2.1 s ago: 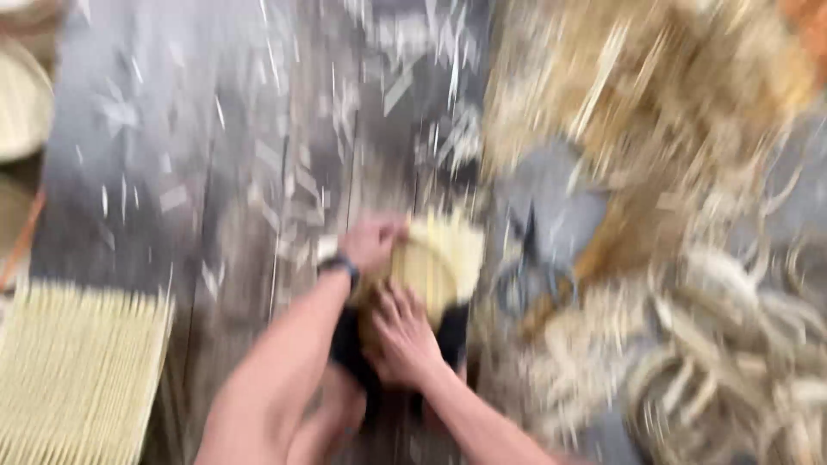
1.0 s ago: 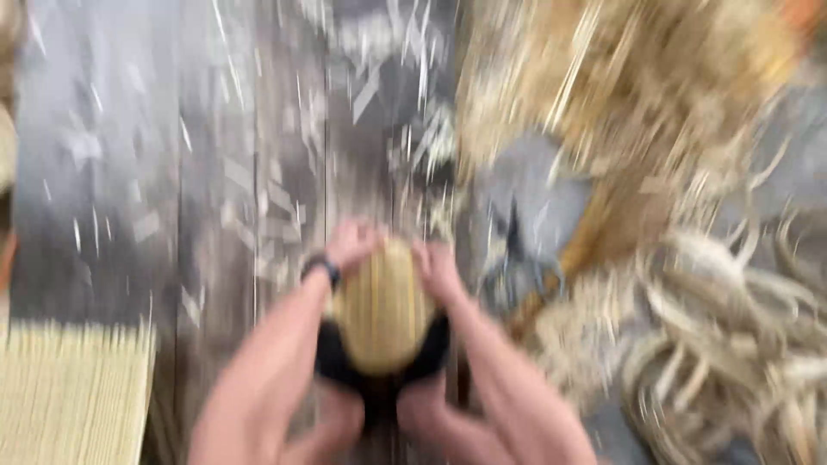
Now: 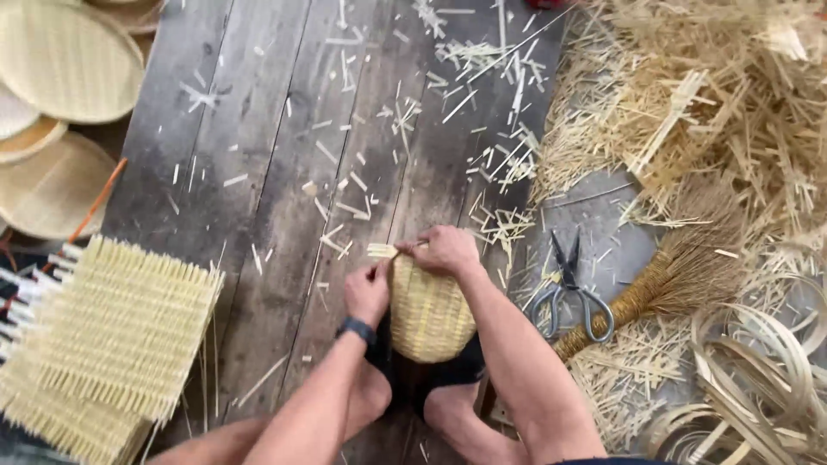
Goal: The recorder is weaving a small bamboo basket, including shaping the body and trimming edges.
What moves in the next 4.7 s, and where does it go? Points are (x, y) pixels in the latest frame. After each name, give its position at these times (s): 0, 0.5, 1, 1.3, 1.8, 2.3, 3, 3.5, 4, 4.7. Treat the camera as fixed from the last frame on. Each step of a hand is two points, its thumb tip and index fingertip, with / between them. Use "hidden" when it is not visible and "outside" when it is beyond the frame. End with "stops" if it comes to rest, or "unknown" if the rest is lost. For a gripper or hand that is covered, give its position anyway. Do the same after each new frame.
small round woven bamboo basket: (430, 305) (442, 317) (450, 309) (442, 298) (452, 276) (444, 289) (447, 297) stops
round wooden mold with block handle: hidden hidden (451, 298) (445, 295) (456, 277) (450, 288) stops
large metal scissors with gray loop handles: (569, 287) (569, 287) (569, 287) (567, 283) (580, 313) (509, 322) (523, 300) (522, 303) (532, 304) (524, 291)
left hand: (385, 255)/(382, 260) (439, 260)/(421, 217) (418, 348)/(444, 329) (459, 334)/(440, 282) (456, 310)/(486, 277) (451, 302)/(482, 268) (472, 327)/(481, 276) (461, 333)/(489, 295) (479, 320)/(458, 259) (461, 325)/(475, 261)
right hand: (395, 247)/(417, 243) (496, 253)/(494, 245) (561, 324)/(595, 306) (554, 317)/(592, 304) (559, 331)/(567, 348) (492, 323)/(496, 344) (535, 314)/(545, 309) (535, 311)/(543, 305) (534, 310)/(549, 304) (538, 294)/(550, 291)

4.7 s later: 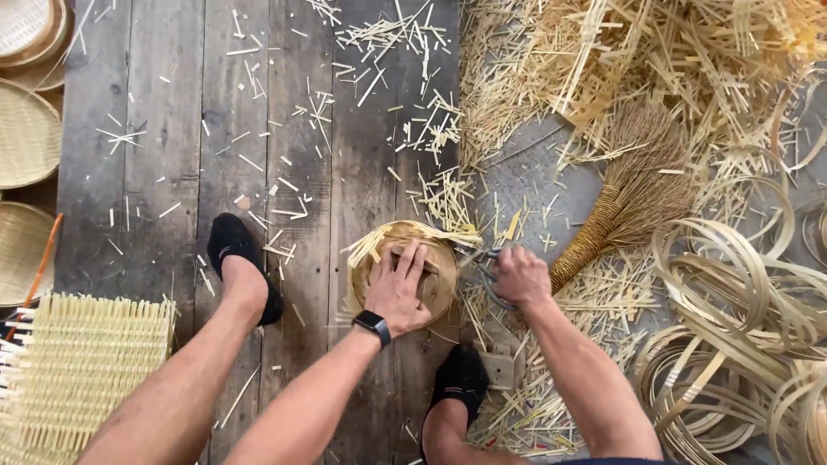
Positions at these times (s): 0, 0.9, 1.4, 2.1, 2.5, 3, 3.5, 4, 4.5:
small round woven bamboo basket: (402, 275) (397, 268) (399, 268) (401, 264) (405, 271) (410, 277) (404, 277) (411, 277) (414, 288)
round wooden mold with block handle: (404, 274) (401, 267) (402, 266) (405, 263) (409, 270) (413, 275) (408, 276) (411, 277) (415, 287)
large metal scissors with gray loop handles: (485, 261) (475, 251) (483, 259) (472, 257) (481, 260) (468, 253) (468, 251) (540, 227) (543, 231)
left hand: (419, 304)/(418, 240) (431, 281)/(414, 235) (419, 297)/(430, 249) (437, 276)/(393, 227) (429, 292)/(416, 232) (419, 311)/(432, 253) (399, 312)/(436, 271) (424, 236)/(419, 208) (445, 240)/(436, 234)
right hand: (500, 261)/(512, 257) (493, 266)/(506, 262) (494, 265)/(511, 260) (471, 258)/(495, 245) (483, 257)/(503, 251) (476, 265)/(501, 252) (479, 263)/(499, 243) (522, 262)/(562, 247) (462, 275)/(466, 280)

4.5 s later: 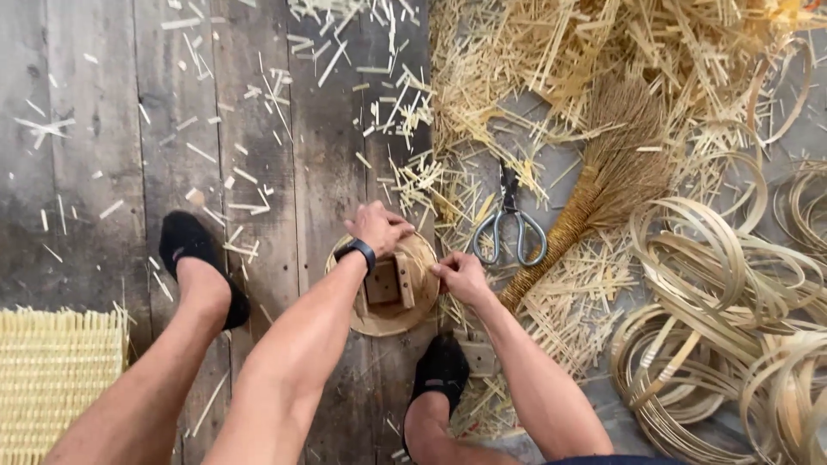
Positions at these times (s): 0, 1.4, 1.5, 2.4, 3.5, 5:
small round woven bamboo basket: (384, 282) (385, 281) (387, 282) (391, 266) (324, 250) outside
woven bamboo mat for a basket: (54, 381) (54, 381) (54, 381) (54, 381) (54, 381) outside
round wooden mold with block handle: (385, 280) (385, 278) (386, 280) (404, 289) (470, 302) (339, 293)
left hand: (413, 230)/(404, 224) (348, 287)/(355, 291) (349, 283)/(354, 287) (368, 288)/(368, 262) (293, 270)/(297, 269) (216, 302)/(230, 260)
right hand: (432, 265)/(437, 269) (425, 298)/(425, 304) (423, 298)/(422, 299) (407, 280)/(425, 260) (495, 295)/(482, 277) (420, 308)/(413, 313)

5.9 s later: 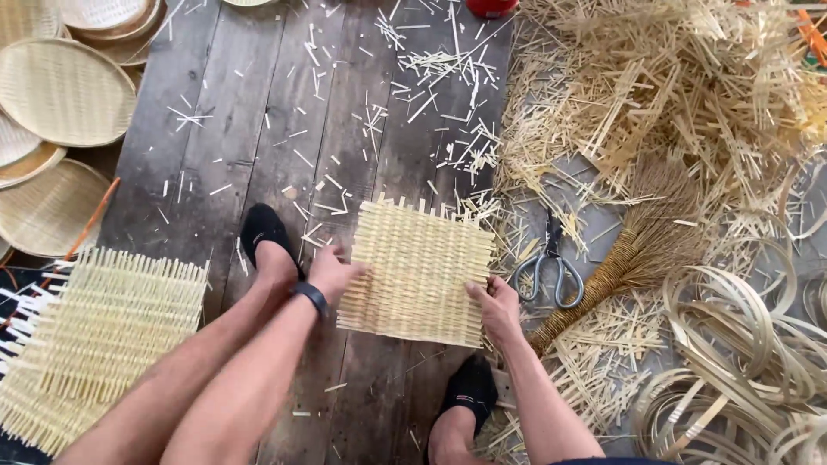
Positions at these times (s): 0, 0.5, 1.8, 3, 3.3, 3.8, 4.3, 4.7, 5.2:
woven bamboo mat for a basket: (416, 274) (408, 267) (417, 249) stops
curved bamboo rim strip: hidden hidden (651, 331) (465, 341) (473, 359) (461, 344) (431, 311) (413, 257) (412, 254)
left hand: (367, 267)/(359, 253) (363, 255)/(362, 253) (381, 209)/(371, 196) (416, 211)/(434, 237) (407, 194)/(415, 220) (391, 192)/(394, 216) (364, 182)/(375, 197) (359, 241)/(358, 232) (362, 230)/(358, 230)
right hand: (467, 283)/(470, 276) (522, 266)/(534, 260) (587, 389)/(587, 386) (535, 232)/(520, 223) (564, 228)/(565, 264) (549, 206)/(544, 242) (495, 243)/(498, 234) (471, 254)/(475, 246) (468, 257)/(475, 254)

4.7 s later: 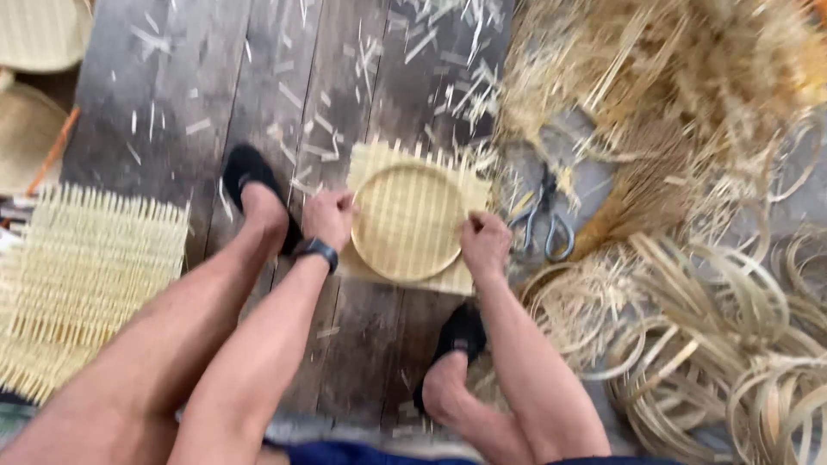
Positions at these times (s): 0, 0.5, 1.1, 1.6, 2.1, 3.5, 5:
woven bamboo mat for a basket: (412, 220) (412, 220) (412, 220) (412, 220) (420, 199) (405, 221) (413, 203)
curved bamboo rim strip: (408, 223) (407, 220) (410, 219) (409, 223) (421, 201) (405, 224) (409, 205)
left hand: (352, 205)/(351, 195) (356, 193)/(351, 193) (358, 201)/(352, 197) (352, 194)/(349, 191) (420, 148)/(426, 148) (362, 185)/(356, 202) (444, 227)/(403, 177)
right hand: (468, 222)/(472, 214) (464, 226)/(471, 222) (463, 223)/(471, 219) (455, 226)/(471, 216) (381, 253)/(384, 212) (376, 162)/(397, 170) (517, 233)/(540, 230)

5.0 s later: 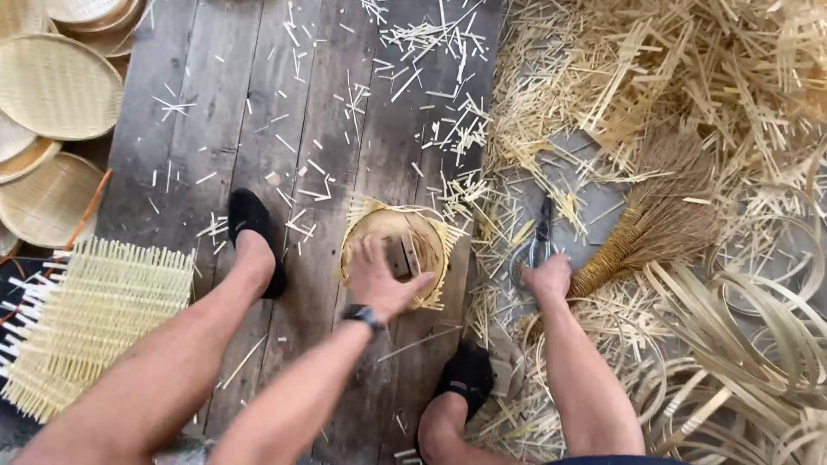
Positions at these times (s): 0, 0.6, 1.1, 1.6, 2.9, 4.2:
woven bamboo mat for a basket: (394, 256) (403, 274) (417, 274) (414, 270) stops
round wooden mold with block handle: (397, 256) (407, 274) (421, 269) (418, 267) (419, 266) (412, 269)
large metal scissors with gray loop handles: (541, 240) (512, 303) (492, 276) (500, 270) (498, 267) (480, 259)
curved bamboo rim strip: (394, 256) (403, 274) (417, 274) (414, 269) (415, 269) (408, 270)
left hand: (431, 277)/(387, 228) (419, 291)/(422, 256) (433, 290)/(403, 231) (424, 302)/(420, 234) (446, 297)/(436, 239) (424, 298)/(442, 254)
right hand: (529, 271)/(556, 267) (497, 315)/(515, 322) (509, 290)/(522, 288) (513, 278)/(523, 276) (513, 274)/(522, 268) (464, 261)/(487, 278)

